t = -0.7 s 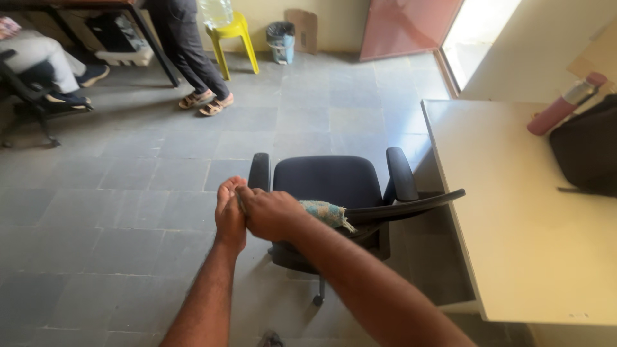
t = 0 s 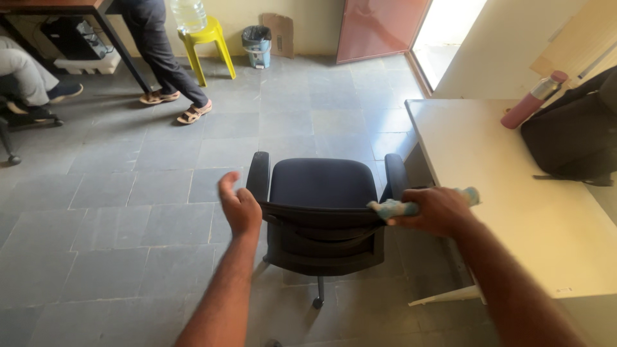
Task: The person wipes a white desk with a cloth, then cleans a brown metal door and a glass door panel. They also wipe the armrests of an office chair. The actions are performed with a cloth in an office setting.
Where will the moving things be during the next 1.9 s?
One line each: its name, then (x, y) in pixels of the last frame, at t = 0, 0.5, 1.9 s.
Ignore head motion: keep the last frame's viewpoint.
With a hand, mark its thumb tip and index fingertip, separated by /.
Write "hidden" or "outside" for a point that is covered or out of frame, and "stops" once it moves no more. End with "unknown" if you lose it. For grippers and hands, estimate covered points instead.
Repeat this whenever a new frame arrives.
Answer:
blue patterned cloth: (415, 205) (337, 230) (280, 224)
left hand: (240, 187)/(232, 171) (262, 190)/(224, 176) (236, 166)/(213, 156)
right hand: (391, 227)/(406, 209) (330, 244)/(331, 219) (284, 223)/(275, 203)

